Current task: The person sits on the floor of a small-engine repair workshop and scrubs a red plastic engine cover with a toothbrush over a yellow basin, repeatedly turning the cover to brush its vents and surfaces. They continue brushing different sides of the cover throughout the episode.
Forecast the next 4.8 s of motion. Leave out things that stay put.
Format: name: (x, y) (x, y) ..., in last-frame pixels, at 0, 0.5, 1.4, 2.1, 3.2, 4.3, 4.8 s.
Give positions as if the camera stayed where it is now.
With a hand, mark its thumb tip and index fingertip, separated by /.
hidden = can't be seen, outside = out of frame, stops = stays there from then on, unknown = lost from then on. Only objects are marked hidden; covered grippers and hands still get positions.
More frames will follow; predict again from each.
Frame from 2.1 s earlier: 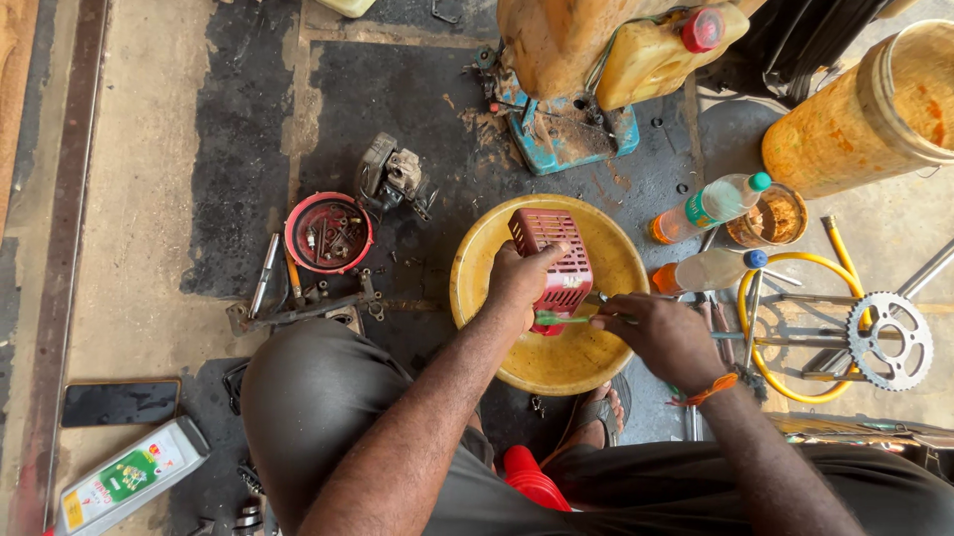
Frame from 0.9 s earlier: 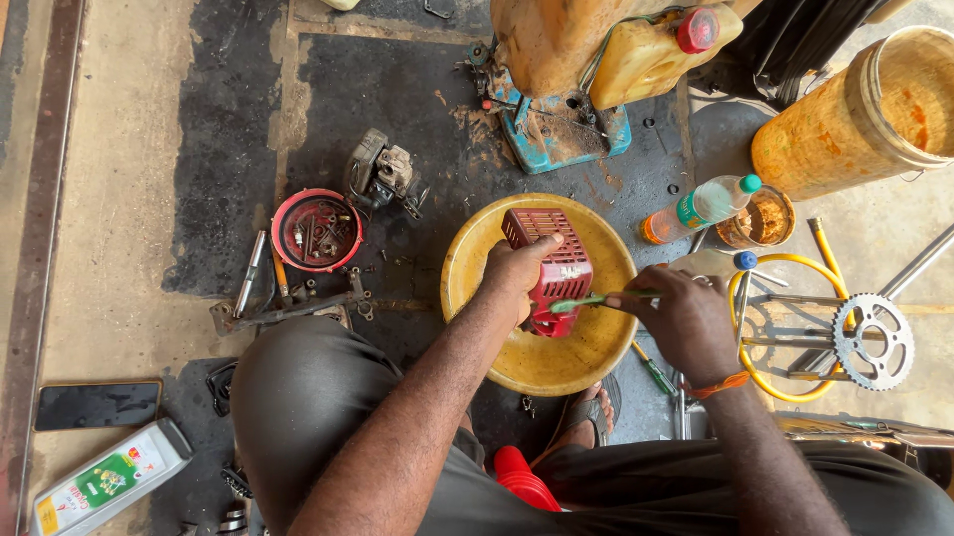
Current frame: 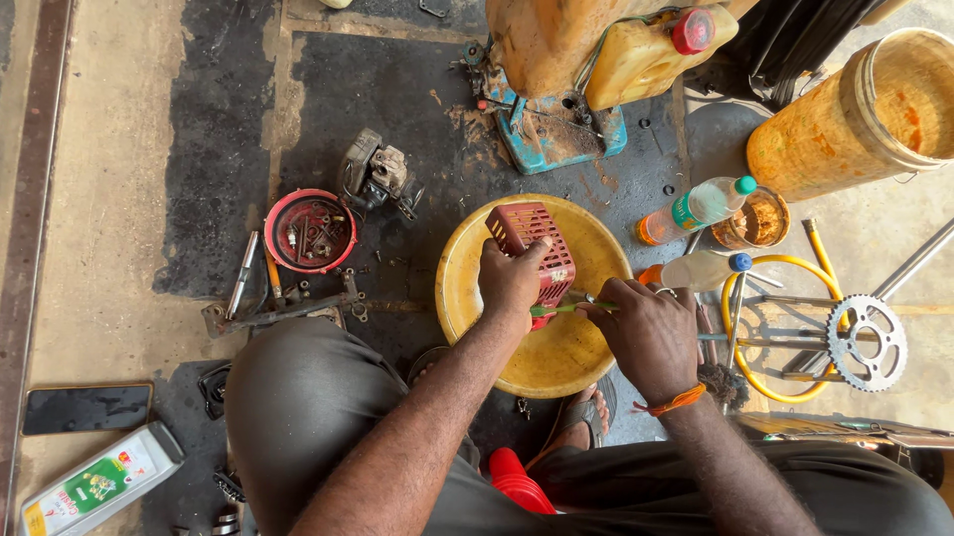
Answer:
red plastic vented engine cover: (537, 258) (540, 260) (542, 285) (541, 279) (621, 293) (534, 229) (552, 237)
green toothbrush: (578, 307) (592, 302) (597, 309) (634, 268) (678, 256) (605, 280) (582, 305)
left hand: (544, 237)/(523, 238) (539, 232)/(527, 235) (524, 238)/(527, 245) (526, 231)/(535, 239) (611, 298)/(601, 316) (513, 197)/(525, 201) (513, 203)/(532, 211)
right hand: (591, 309)/(620, 305) (593, 308)/(616, 300) (603, 313)/(622, 308) (629, 281)/(626, 283) (677, 261)/(649, 276) (622, 289)/(605, 303) (585, 311)/(577, 311)

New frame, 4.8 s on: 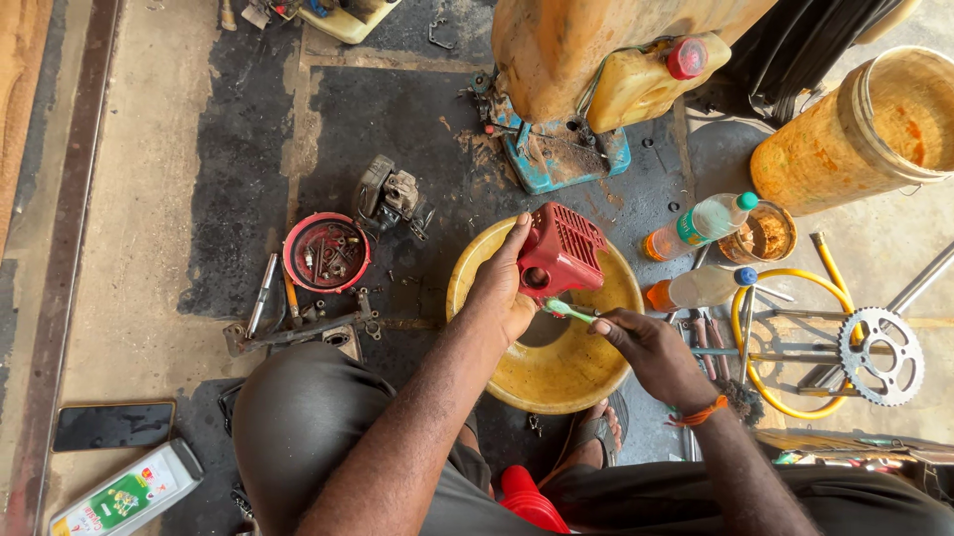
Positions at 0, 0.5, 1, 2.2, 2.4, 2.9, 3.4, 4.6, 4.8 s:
red plastic vented engine cover: (559, 255) (548, 254) (554, 259) (550, 252) (550, 263) (543, 245) (550, 249) (529, 237) (516, 236)
green toothbrush: (590, 320) (577, 312) (575, 310) (598, 296) (612, 285) (583, 323) (576, 321) (598, 307) (589, 309)
left hand: (520, 222)/(539, 230) (537, 229)/(547, 234) (535, 228)/(543, 231) (507, 216)/(530, 220) (512, 229)/(534, 233) (495, 210)/(520, 214) (495, 213)/(520, 219) (546, 245)/(562, 251) (543, 249)/(557, 249)
right hand: (593, 327)/(586, 326) (586, 322)/(591, 320) (587, 323)/(588, 317) (600, 304)/(610, 299) (615, 296)/(621, 296) (585, 332)/(589, 343) (582, 327)/(583, 329) (602, 321)/(606, 316) (591, 319)/(601, 317)

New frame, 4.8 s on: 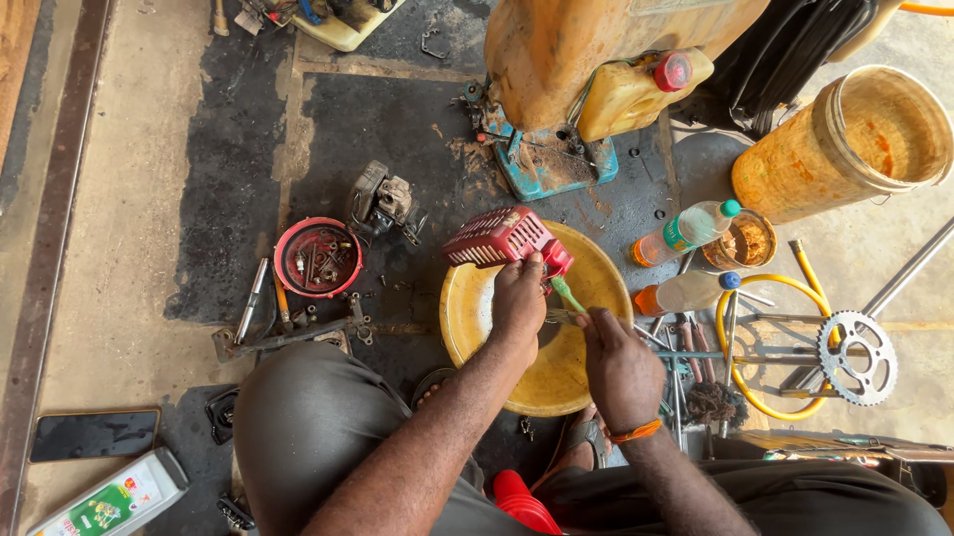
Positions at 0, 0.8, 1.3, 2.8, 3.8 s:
red plastic vented engine cover: (508, 241) (541, 254) (551, 268) (541, 270) (541, 222)
left hand: (535, 254)/(548, 254) (557, 269)/(563, 276) (562, 277)/(568, 291) (531, 266)/(545, 270) (550, 250)/(556, 253)
right hand: (582, 323)/(592, 321) (592, 330)/(600, 322) (595, 334)/(603, 326) (581, 322)/(587, 311) (583, 324)/(569, 352)

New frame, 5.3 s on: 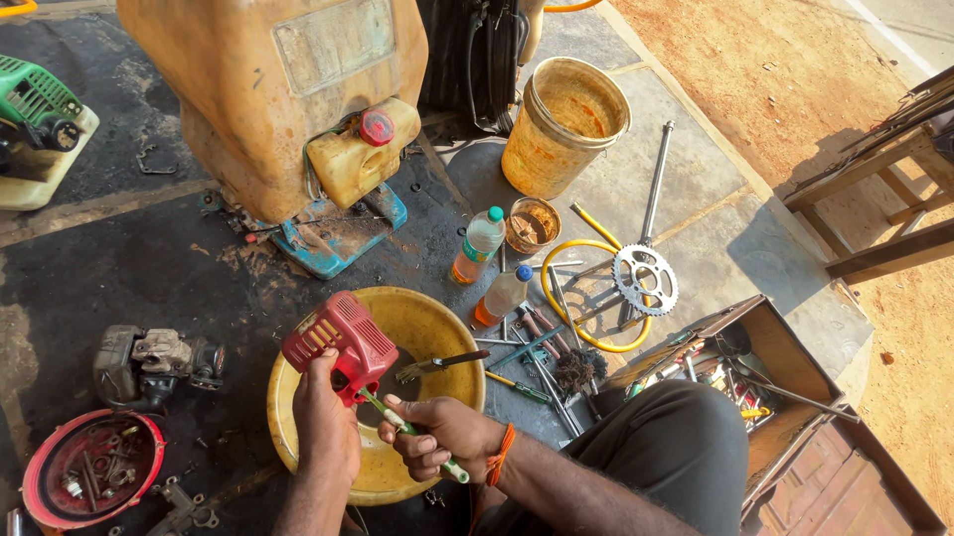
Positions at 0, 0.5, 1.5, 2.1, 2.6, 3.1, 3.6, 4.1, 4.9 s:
red plastic vented engine cover: (344, 344) (323, 360) (356, 355) (336, 337) (350, 336) (345, 332) (352, 312) (330, 325) (368, 319)
green toothbrush: (413, 433) (400, 383) (429, 350) (434, 344) (401, 380) (405, 376) (437, 369) (439, 414) (462, 326)
left hand: (320, 353)/(332, 343) (301, 342)/(323, 342) (313, 328)/(331, 331) (274, 325)/(298, 318) (280, 338)/(306, 325) (297, 330)/(325, 322) (371, 325)/(386, 325) (350, 334)/(363, 333) (359, 314)/(389, 331)
right hand: (395, 401)/(394, 439) (399, 396)/(419, 386) (423, 368)/(427, 362) (432, 357)/(435, 367) (410, 380)/(411, 382) (406, 388)/(413, 395) (438, 371)/(448, 370) (432, 414)/(437, 404) (470, 332)/(465, 340)

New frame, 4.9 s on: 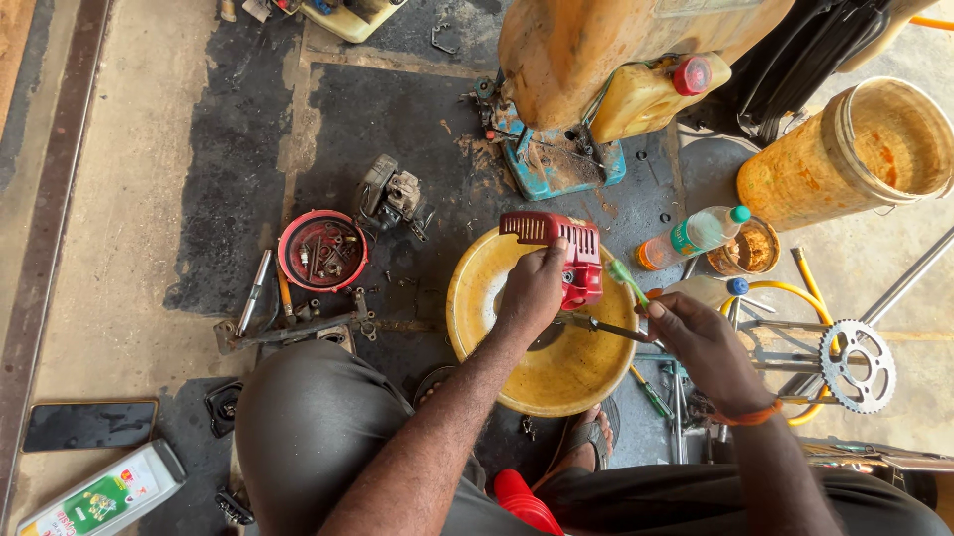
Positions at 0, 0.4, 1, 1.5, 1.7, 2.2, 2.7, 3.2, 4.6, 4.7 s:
red plastic vented engine cover: (563, 249) (585, 262) (573, 263) (571, 275) (579, 270) (576, 268) (559, 292) (599, 267) (580, 292) (578, 292)
green toothbrush: (644, 301) (604, 342) (602, 346) (624, 334) (603, 355) (622, 339) (621, 331) (599, 362) (604, 342) (598, 351)
left hand: (562, 240)/(573, 269) (587, 283)/(588, 299) (585, 290)/(583, 307) (584, 295)/(583, 306) (588, 299)/(582, 309) (589, 295)/(585, 308) (576, 300)/(567, 307) (591, 300)/(586, 307) (583, 276)/(573, 287) (577, 278)/(572, 292)
right hand: (651, 309)/(636, 314) (609, 344)/(603, 351) (607, 353)/(604, 361) (630, 358)/(636, 346) (605, 363)/(603, 377) (623, 362)/(630, 355) (626, 360)/(636, 346) (611, 366)/(592, 387) (608, 359)/(608, 353) (604, 361)/(604, 353)

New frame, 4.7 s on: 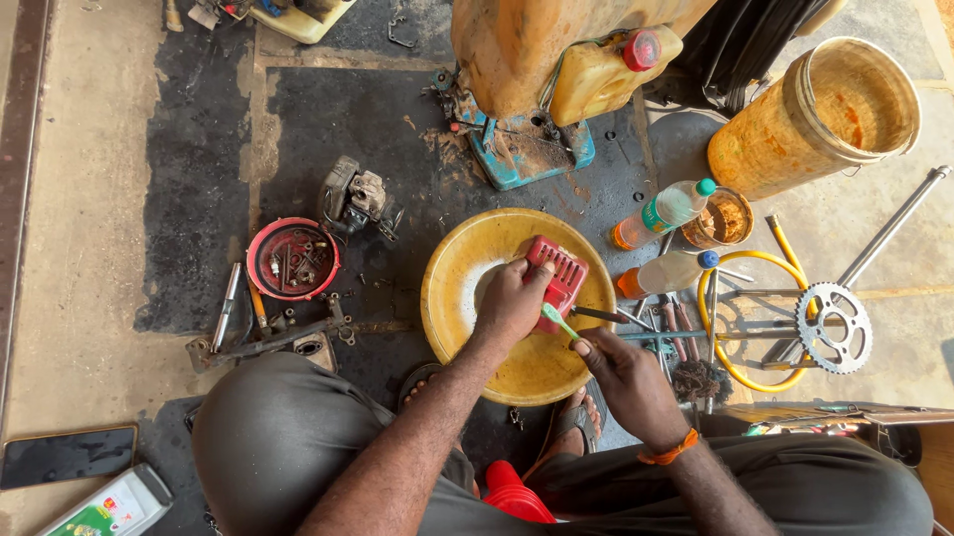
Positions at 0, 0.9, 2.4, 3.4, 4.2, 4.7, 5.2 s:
red plastic vented engine cover: (553, 278) (553, 285) (548, 294) (623, 286) (550, 268) (541, 273) (545, 265)
green toothbrush: (575, 337) (579, 329) (596, 306) hidden hidden (580, 326) (580, 301)
left hand: (551, 264)/(548, 279) (518, 251)/(529, 259) (535, 261)/(544, 273) (589, 298)/(525, 253) (533, 237)/(526, 210) (517, 226)/(520, 222) (527, 226)/(527, 217)
right hand: (581, 346)/(582, 338) (582, 343)/(585, 328) (607, 319)/(610, 333) (654, 294)/(634, 295) (556, 345)/(551, 331) (563, 328)/(562, 324) (587, 321)/(592, 318)

